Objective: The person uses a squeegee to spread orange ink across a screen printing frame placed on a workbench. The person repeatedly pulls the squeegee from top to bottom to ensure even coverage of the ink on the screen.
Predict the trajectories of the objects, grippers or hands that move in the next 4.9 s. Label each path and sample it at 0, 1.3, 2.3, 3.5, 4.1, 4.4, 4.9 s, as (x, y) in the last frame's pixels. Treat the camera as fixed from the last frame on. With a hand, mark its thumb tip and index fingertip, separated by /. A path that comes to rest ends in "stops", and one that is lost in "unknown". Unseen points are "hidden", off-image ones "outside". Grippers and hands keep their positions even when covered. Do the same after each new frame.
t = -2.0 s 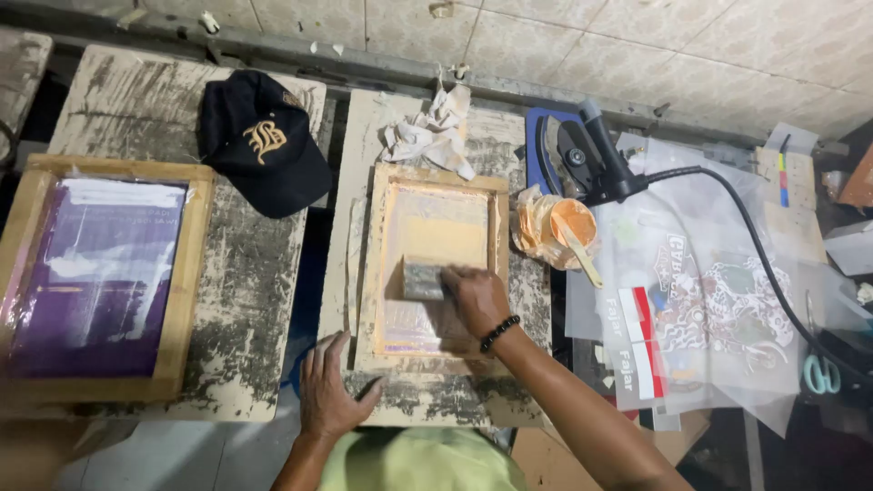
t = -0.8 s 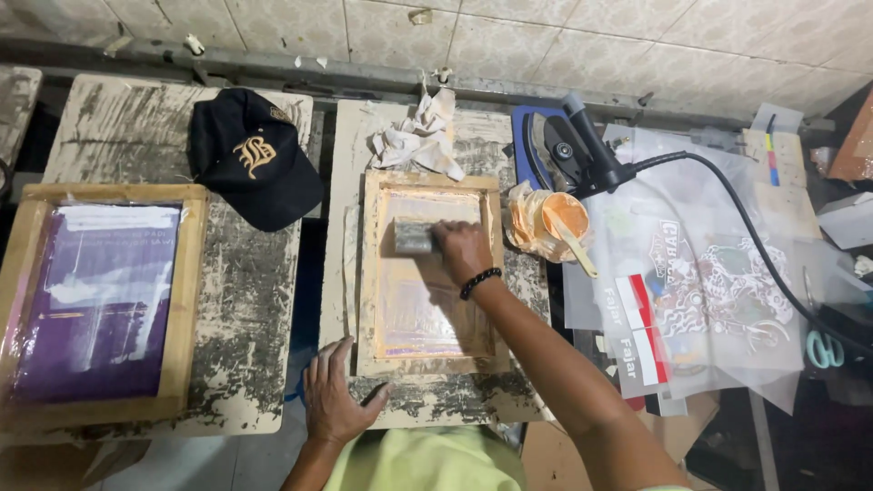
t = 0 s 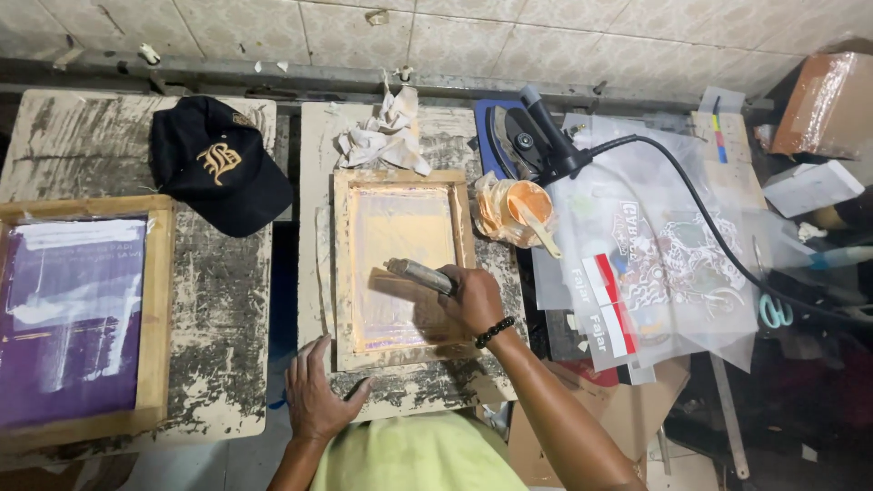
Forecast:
small grey squeegee: (426, 277) (411, 222) (408, 246) (406, 244) (409, 204) (413, 281) (411, 278)
left hand: (369, 380)/(328, 337) (372, 379)/(326, 337) (369, 374)/(326, 335) (322, 367)/(305, 354) stops
right hand: (441, 297)/(437, 278) (430, 226)/(416, 218) (419, 268)/(405, 239) (406, 234)/(402, 252) (421, 206)/(417, 203) (426, 284)/(413, 271) (416, 277)/(409, 267)

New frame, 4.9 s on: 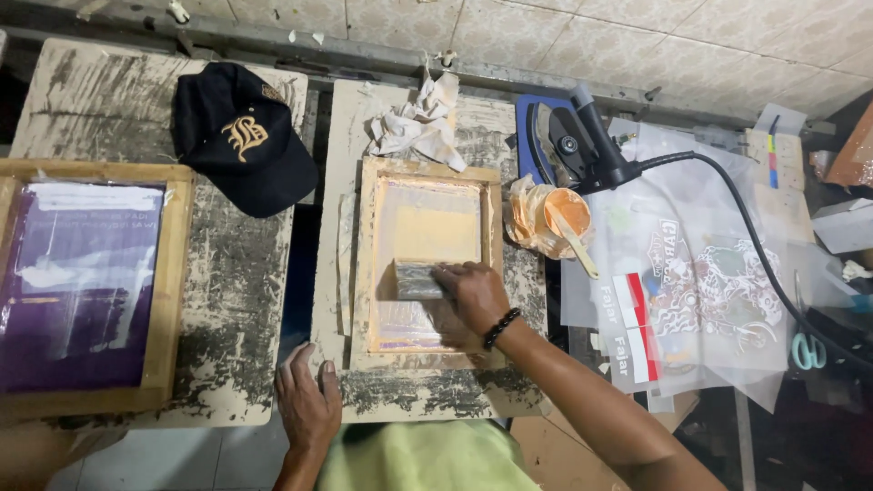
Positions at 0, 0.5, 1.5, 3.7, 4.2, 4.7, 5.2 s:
small grey squeegee: (432, 281) (435, 242) (430, 194) (437, 265) (434, 214) (439, 264) (438, 278)
right hand: (438, 281)/(431, 269) (441, 241)/(436, 235) (453, 195)/(444, 206) (446, 270)/(439, 263) (451, 213)/(448, 224) (460, 266)/(454, 275) (456, 271)/(452, 276)

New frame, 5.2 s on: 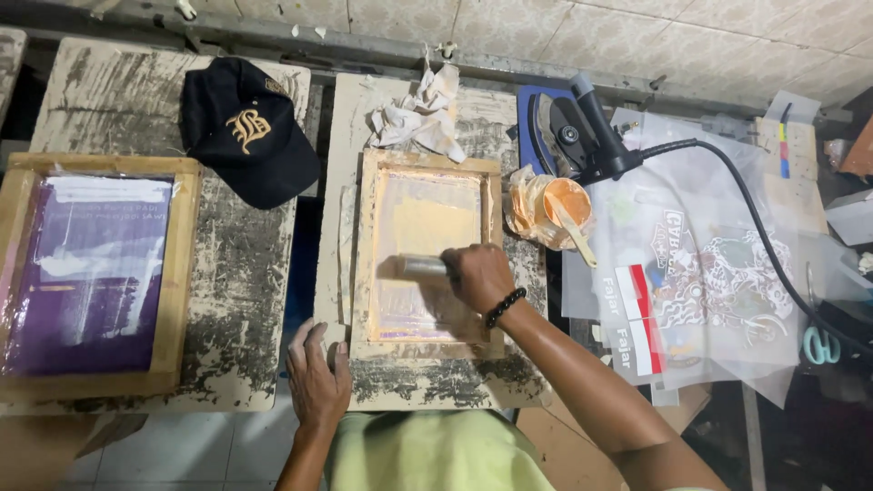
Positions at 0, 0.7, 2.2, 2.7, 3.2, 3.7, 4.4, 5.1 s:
small grey squeegee: (436, 267) (421, 281) (436, 244) (431, 234) (427, 278) (434, 253) (435, 207) (434, 240)
right hand: (454, 260)/(450, 265) (425, 283)/(422, 276) (448, 244)/(442, 252) (451, 230)/(445, 244) (433, 280)/(432, 275) (443, 270)/(431, 245) (444, 211)/(440, 218) (431, 260)/(433, 228)

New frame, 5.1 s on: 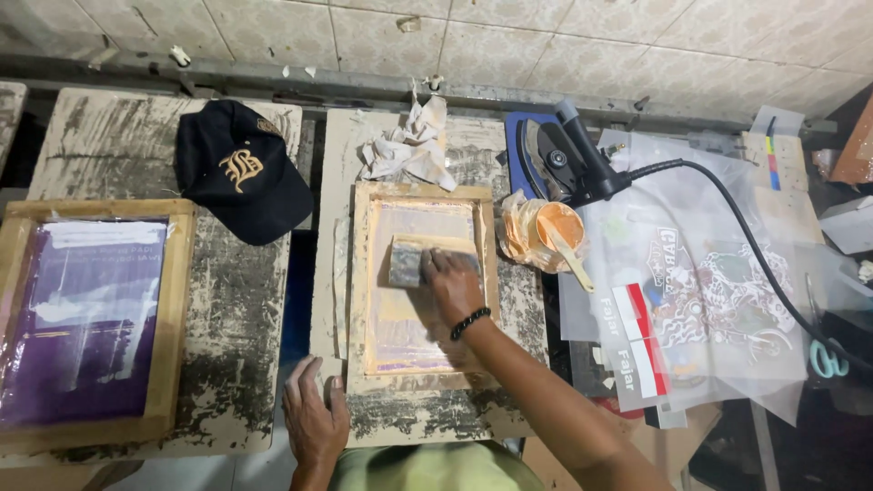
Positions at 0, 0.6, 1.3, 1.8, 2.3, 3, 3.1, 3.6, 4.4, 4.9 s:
small grey squeegee: (428, 265) (421, 231) (423, 295) (427, 220) (433, 271) (412, 220) (407, 235) (425, 270) (429, 228) (432, 290)
right hand: (426, 284)/(427, 252) (431, 234)/(428, 240) (427, 307)/(419, 283) (434, 223)/(436, 226) (444, 271)/(437, 270) (428, 214)/(415, 213) (420, 233)/(406, 227) (436, 271)/(425, 267) (437, 236)/(438, 236) (449, 286)/(436, 289)

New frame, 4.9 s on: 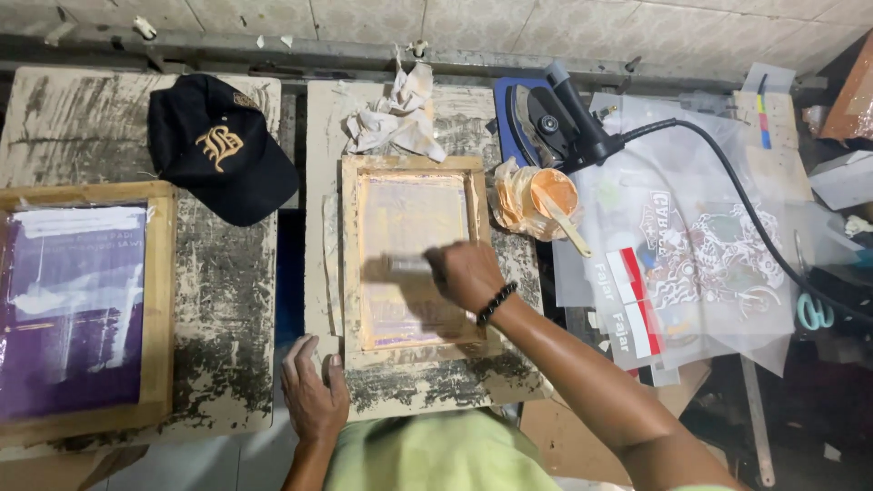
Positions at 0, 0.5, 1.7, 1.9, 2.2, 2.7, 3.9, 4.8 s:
small grey squeegee: (424, 265) (429, 289) (417, 243) (417, 289) (416, 187) (424, 292) (400, 269) (423, 203)
right hand: (441, 260)/(429, 264) (442, 274)/(442, 286) (423, 267)/(414, 238) (431, 290)/(422, 281) (436, 185)/(432, 200) (431, 291)/(425, 282) (404, 273)/(404, 261) (441, 201)/(434, 213)

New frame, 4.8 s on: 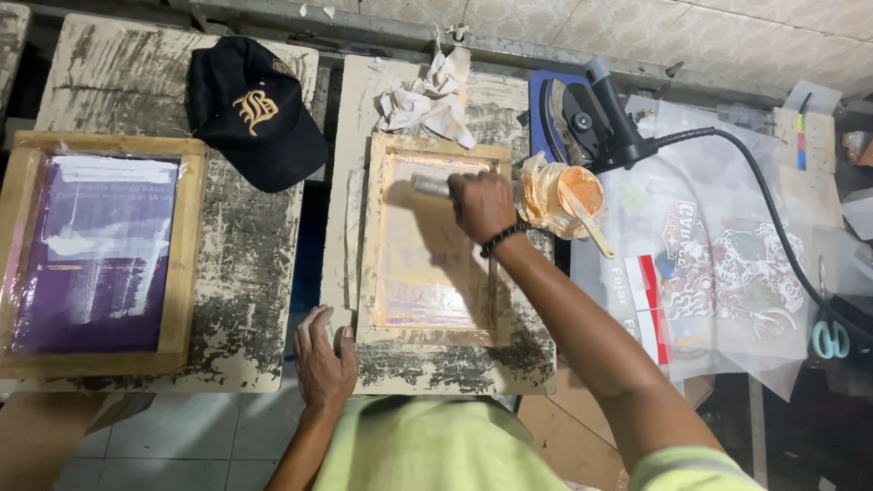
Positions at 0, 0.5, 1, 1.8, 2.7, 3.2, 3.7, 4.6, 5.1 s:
small grey squeegee: (446, 188) (441, 266) (439, 224) (430, 276) (446, 167) (436, 275) (441, 219) (440, 286) (443, 241)
right hand: (464, 188)/(456, 199) (445, 263)/(447, 261) (437, 251)/(437, 217) (429, 281)/(432, 275) (466, 170)/(459, 180) (443, 272)/(442, 270) (445, 240)/(441, 221) (451, 294)/(451, 285) (452, 259)/(442, 239)

